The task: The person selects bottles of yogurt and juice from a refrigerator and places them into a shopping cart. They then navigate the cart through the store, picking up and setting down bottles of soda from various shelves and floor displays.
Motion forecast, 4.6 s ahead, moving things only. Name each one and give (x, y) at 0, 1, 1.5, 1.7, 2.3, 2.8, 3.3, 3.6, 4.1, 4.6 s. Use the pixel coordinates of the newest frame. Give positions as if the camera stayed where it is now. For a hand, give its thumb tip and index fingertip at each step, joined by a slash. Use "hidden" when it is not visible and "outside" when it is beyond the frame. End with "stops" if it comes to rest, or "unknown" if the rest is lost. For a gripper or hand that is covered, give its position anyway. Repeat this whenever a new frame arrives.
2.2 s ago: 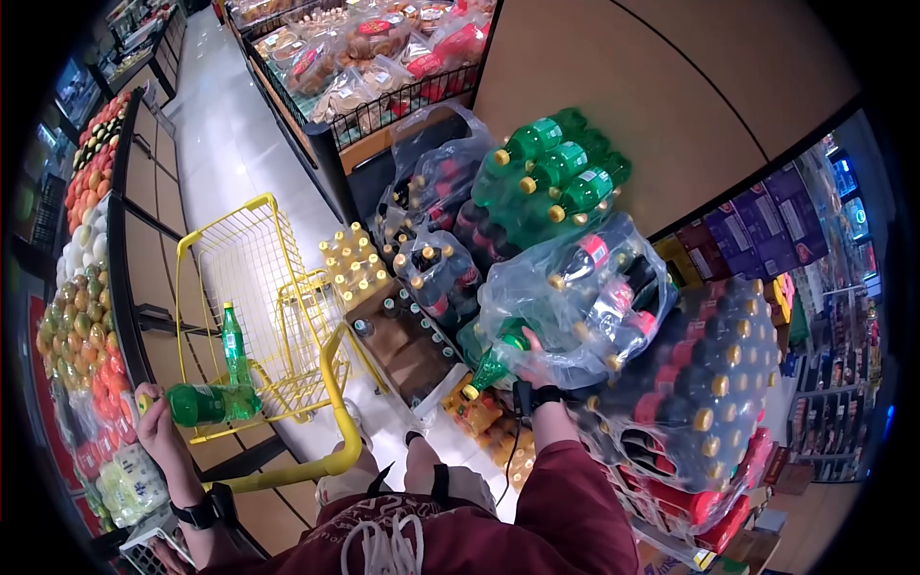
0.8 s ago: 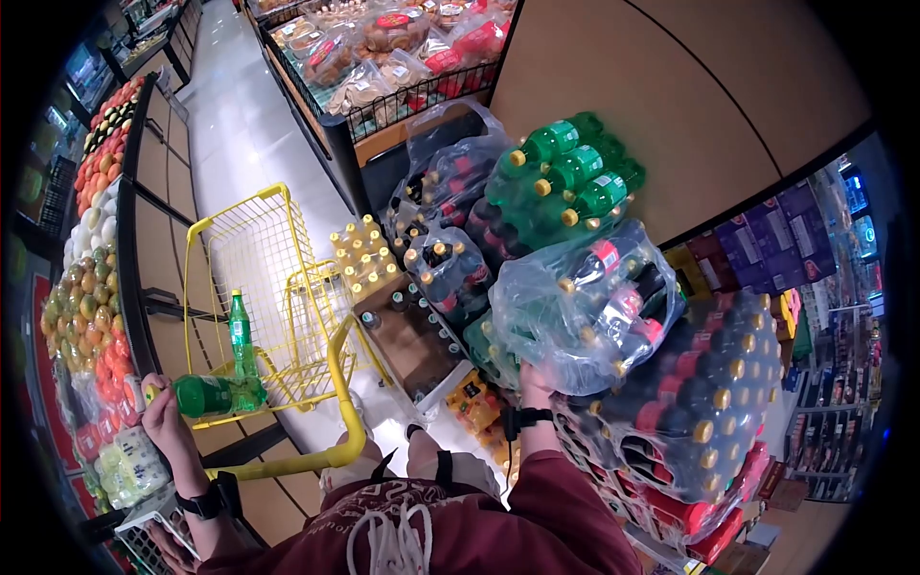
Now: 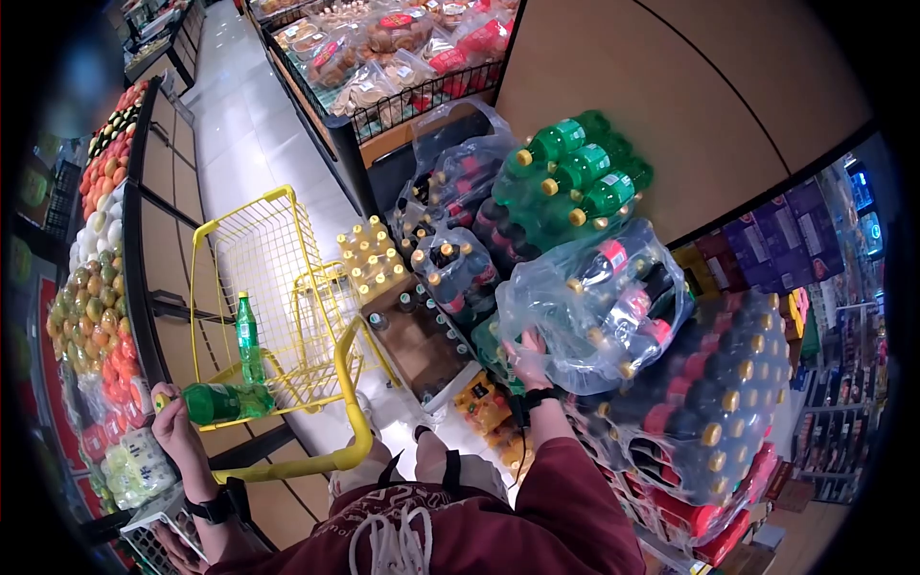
yellow shopping cart: (273, 328) (273, 328) (273, 328) (273, 328) (273, 328) (273, 328) (273, 328) (264, 333) (272, 341) (288, 367)
green soda bottle with yellow cap: (218, 402) (222, 397) (222, 398) (225, 396) (287, 449) (423, 417) (493, 447) (290, 418) (286, 401) (329, 452)
green soda bottle with yellow cap: (249, 338) (249, 338) (249, 338) (249, 338) (249, 338) (249, 338) (249, 338) (246, 346) (251, 357) (264, 386)
left hand: (186, 402)/(182, 400) (188, 401)/(185, 400) (190, 401)/(185, 400) (189, 401)/(185, 404) (302, 538)/(304, 525) (347, 512)/(361, 504) (156, 436)/(150, 426) (247, 495)/(237, 468) (282, 508)/(266, 494) (314, 530)/(301, 518)
right hand: (503, 342)/(524, 314) (528, 355)/(522, 334) (537, 412)/(545, 409) (554, 398)/(537, 409) (474, 448)/(446, 453) (427, 441)/(415, 432) (490, 469)/(487, 448) (285, 434)/(287, 410) (269, 383)/(273, 388) (283, 519)/(289, 484)

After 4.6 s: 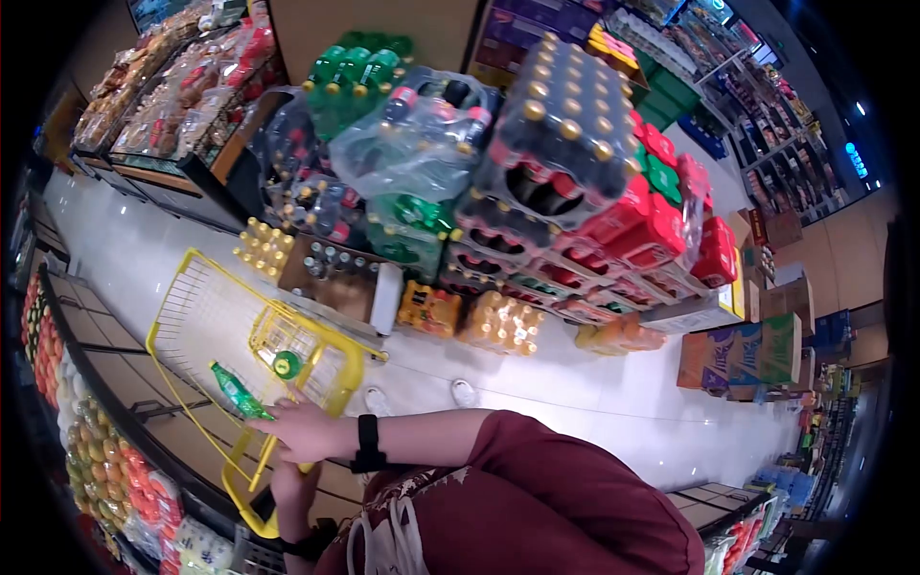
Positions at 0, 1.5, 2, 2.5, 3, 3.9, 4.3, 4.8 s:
yellow shopping cart: (247, 362) (457, 441) (557, 442) (623, 436) (665, 420) (704, 374) (720, 326) (723, 269)
green soda bottle with yellow cap: (286, 365) (602, 444) (680, 439) (720, 451) (737, 456) (760, 418) (773, 361) (776, 291)
green soda bottle with yellow cap: (240, 394) (458, 490) (548, 477) (610, 468) (656, 438) (695, 376) (709, 329) (715, 268)
left hand: (321, 458)/(307, 455) (596, 534)/(585, 539) (662, 520)/(654, 516) (706, 504)/(702, 498) (716, 504)/(713, 498) (734, 445)/(736, 443) (756, 378)/(758, 376) (763, 300)/(764, 297)
right hand: (274, 445)/(264, 408) (635, 472)/(629, 473) (700, 438)/(701, 436) (728, 470)/(729, 469) (736, 491)/(736, 489) (754, 453)/(755, 450) (768, 396)/(769, 392) (778, 324)/(778, 320)

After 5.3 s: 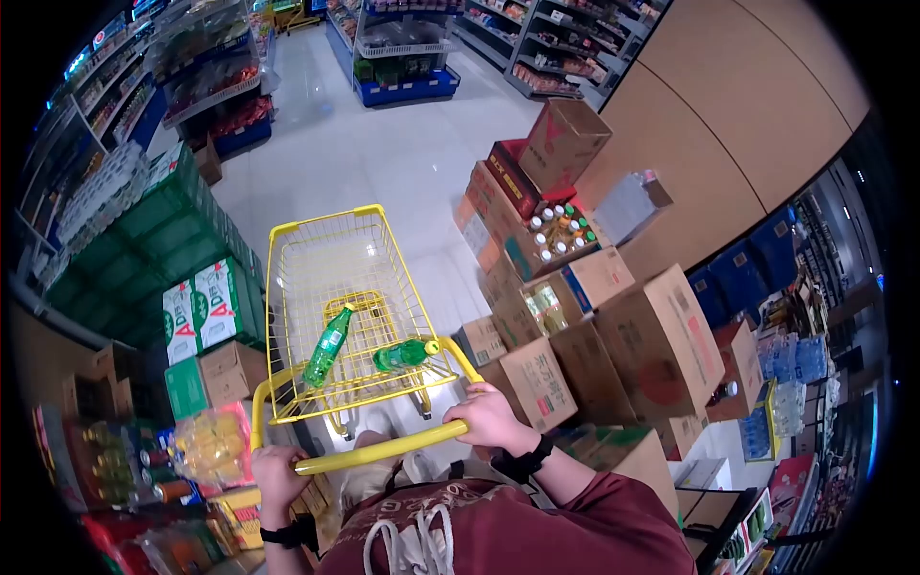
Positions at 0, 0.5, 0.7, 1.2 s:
yellow shopping cart: (352, 323) (298, 162) (296, 124) (276, 86)
green soda bottle with yellow cap: (402, 355) (336, 174) (328, 134) (306, 84)
green soda bottle with yellow cap: (329, 345) (284, 179) (281, 140) (272, 96)
left hand: (307, 464)/(302, 459) (265, 254)/(261, 247) (264, 195)/(260, 190) (274, 128)/(270, 128)
right hand: (456, 428)/(451, 420) (384, 217)/(379, 209) (369, 164)/(364, 157) (346, 92)/(342, 90)

